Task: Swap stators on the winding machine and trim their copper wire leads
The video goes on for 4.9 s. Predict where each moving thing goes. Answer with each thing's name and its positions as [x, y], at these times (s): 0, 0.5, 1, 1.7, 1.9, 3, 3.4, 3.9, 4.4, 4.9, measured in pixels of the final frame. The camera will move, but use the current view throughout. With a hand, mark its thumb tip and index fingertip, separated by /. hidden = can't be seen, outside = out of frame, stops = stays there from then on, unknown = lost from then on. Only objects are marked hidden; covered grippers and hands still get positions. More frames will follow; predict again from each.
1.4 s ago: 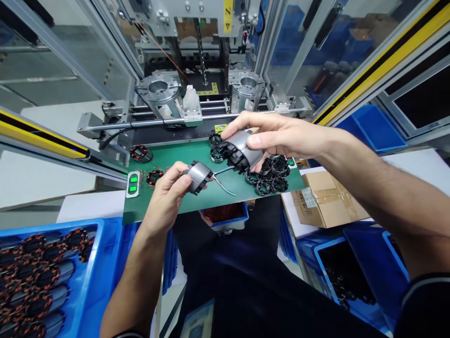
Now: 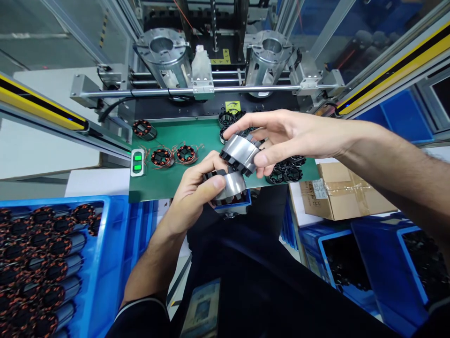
bare steel stator with black insulation: [241, 154] [245, 165] [241, 171] [226, 164] [219, 159] [278, 28] [273, 36] [262, 46] [271, 46] [271, 46]
bare steel stator with black insulation: [229, 191] [230, 194] [236, 202] [223, 185] [214, 184] [198, 180] [197, 178] [200, 178] [207, 189] [155, 14]
right hand: [256, 166]/[224, 139] [278, 187]/[233, 151] [279, 199]/[249, 173] [245, 184]/[215, 159] [232, 168]/[210, 153] [272, 53]/[273, 20] [275, 53]/[268, 29] [260, 80]/[266, 34] [201, 220]/[175, 199] [148, 40]/outside

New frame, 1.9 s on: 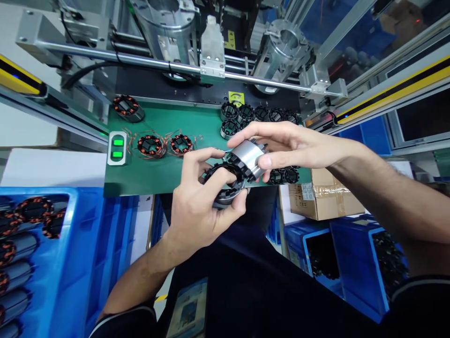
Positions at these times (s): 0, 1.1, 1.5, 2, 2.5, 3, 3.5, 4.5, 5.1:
bare steel stator with black insulation: [248, 159] [301, 20] [293, 28] [280, 37] [289, 38] stops
bare steel stator with black insulation: [224, 184] [201, 177] [206, 176] [209, 176] [217, 190] outside outside [161, 5] outside
left hand: [240, 190]/[235, 183] [183, 161]/[191, 155] [181, 159]/[195, 148] [176, 165]/[189, 147] [211, 207]/[190, 148] [146, 167]/[150, 183] [150, 169]/[154, 183] [153, 166]/[151, 173] [160, 148]/[135, 143]
right hand: [264, 171]/[230, 149] [291, 47]/[297, 9] [294, 47]/[289, 18] [272, 74]/[285, 24] [218, 228]/[182, 201] outside [160, 16]/outside [136, 28]/outside [285, 25]/[286, 9]

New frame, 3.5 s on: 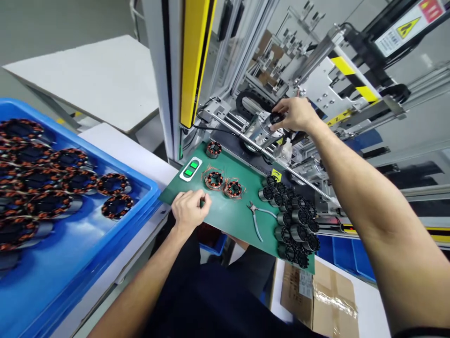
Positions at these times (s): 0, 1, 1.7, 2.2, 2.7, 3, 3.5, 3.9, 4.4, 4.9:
copper-wound stator: [214, 180] [214, 180] [213, 177] [195, 195] [219, 291] [230, 308] [233, 304] [241, 304] [240, 314] [239, 300]
bare steel stator with black insulation: [276, 119] [269, 124] [273, 123] [273, 123] [273, 123] hidden hidden hidden hidden hidden
left hand: [204, 195]/[199, 207] [207, 194]/[201, 197] [220, 184]/[205, 172] [221, 192]/[205, 177] [235, 302]/[227, 281] [242, 321]/[242, 297] [247, 325]/[243, 288] [251, 304]/[244, 289] [248, 334]/[251, 301] [253, 318]/[250, 288]
right hand: [268, 129]/[272, 113] [256, 129]/[266, 114] [331, 167]/[328, 156] [324, 254]/[321, 241] [313, 254]/[312, 242] [275, 311]/[276, 302] outside outside [257, 325]/[255, 315] outside/[250, 332]

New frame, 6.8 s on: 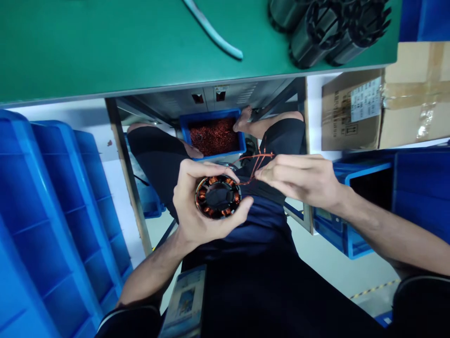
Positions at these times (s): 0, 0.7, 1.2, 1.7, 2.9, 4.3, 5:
copper-wound stator: [218, 197] [223, 200] [232, 212] [245, 189] [249, 211] outside outside
copper-wound stator: hidden hidden hidden hidden hidden [160, 169] [194, 199]
left hand: [253, 201]/[229, 175] [239, 196]/[236, 179] [258, 211]/[249, 187] [213, 183]/[243, 228] [248, 210]/[266, 221] [199, 186]/[127, 116] [238, 234]/[202, 141]
right hand: [268, 180]/[261, 183] [269, 170]/[262, 156] [257, 197]/[248, 193] [266, 203]/[280, 208] [268, 214]/[285, 217] [166, 208]/[155, 191] [248, 212]/[216, 191]

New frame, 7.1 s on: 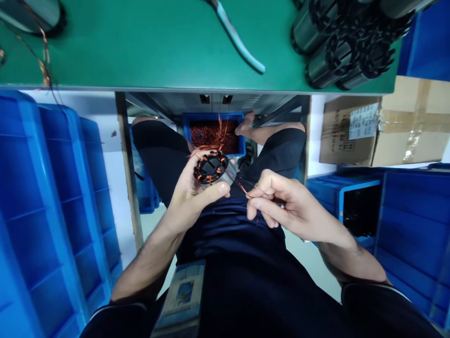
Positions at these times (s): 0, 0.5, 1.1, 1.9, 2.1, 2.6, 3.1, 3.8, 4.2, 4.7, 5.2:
copper-wound stator: [214, 170] [213, 185] [245, 225] [225, 202] [220, 199] [229, 211] [235, 202] [254, 193] [257, 214] [256, 213] [187, 190]
left hand: [227, 185]/[220, 159] [250, 190]/[226, 168] [251, 241]/[266, 176] [261, 214]/[233, 178] [256, 216]/[234, 179] [258, 224]/[250, 190] [250, 209]/[253, 192] [192, 197]/[226, 224] [272, 205]/[271, 224] [255, 218]/[271, 223] [179, 184]/[198, 182]
right hand: [257, 206]/[255, 203] [240, 211]/[253, 221] [269, 218]/[271, 212] [262, 228]/[252, 213] [261, 199]/[253, 196] [259, 209]/[256, 199] [253, 194]/[229, 168] [268, 205]/[282, 214] [284, 213]/[306, 218] [273, 229]/[280, 234] [241, 76]/[237, 36]

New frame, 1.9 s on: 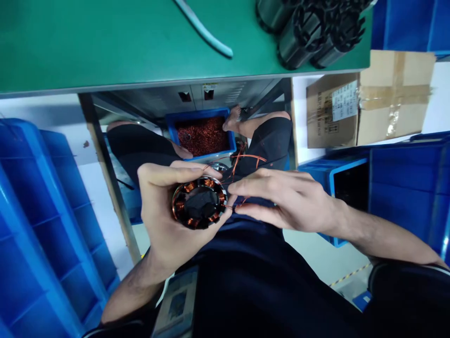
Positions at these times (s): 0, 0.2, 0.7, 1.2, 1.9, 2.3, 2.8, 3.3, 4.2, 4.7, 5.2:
copper-wound stator: [200, 202] [199, 199] [211, 210] [219, 200] [239, 188] [243, 209] [243, 208] [169, 194] [188, 196] [198, 173] [177, 173]
wire cutters with light blue handles: [198, 23] [198, 23] [198, 23] [198, 23] [198, 23] [198, 23] [198, 23] [198, 23] [263, 154] [244, 141] [231, 186]
left hand: [244, 209]/[206, 175] [242, 211]/[209, 176] [245, 220]/[229, 186] [238, 205]/[237, 187] [171, 202]/[215, 224] [256, 198]/[261, 217] [244, 213]/[259, 216] [157, 189]/[182, 184] [216, 202]/[196, 174] [189, 174]/[184, 171] [180, 187]/[169, 180]
right hand: [248, 224]/[233, 210] [247, 193]/[237, 192] [243, 204]/[239, 194] [237, 189]/[207, 165] [253, 198]/[270, 206] [268, 205]/[292, 207] [259, 223]/[270, 226] [202, 60]/[189, 12] [191, 175]/[204, 181] [220, 168]/[215, 158] [237, 198]/[206, 169]

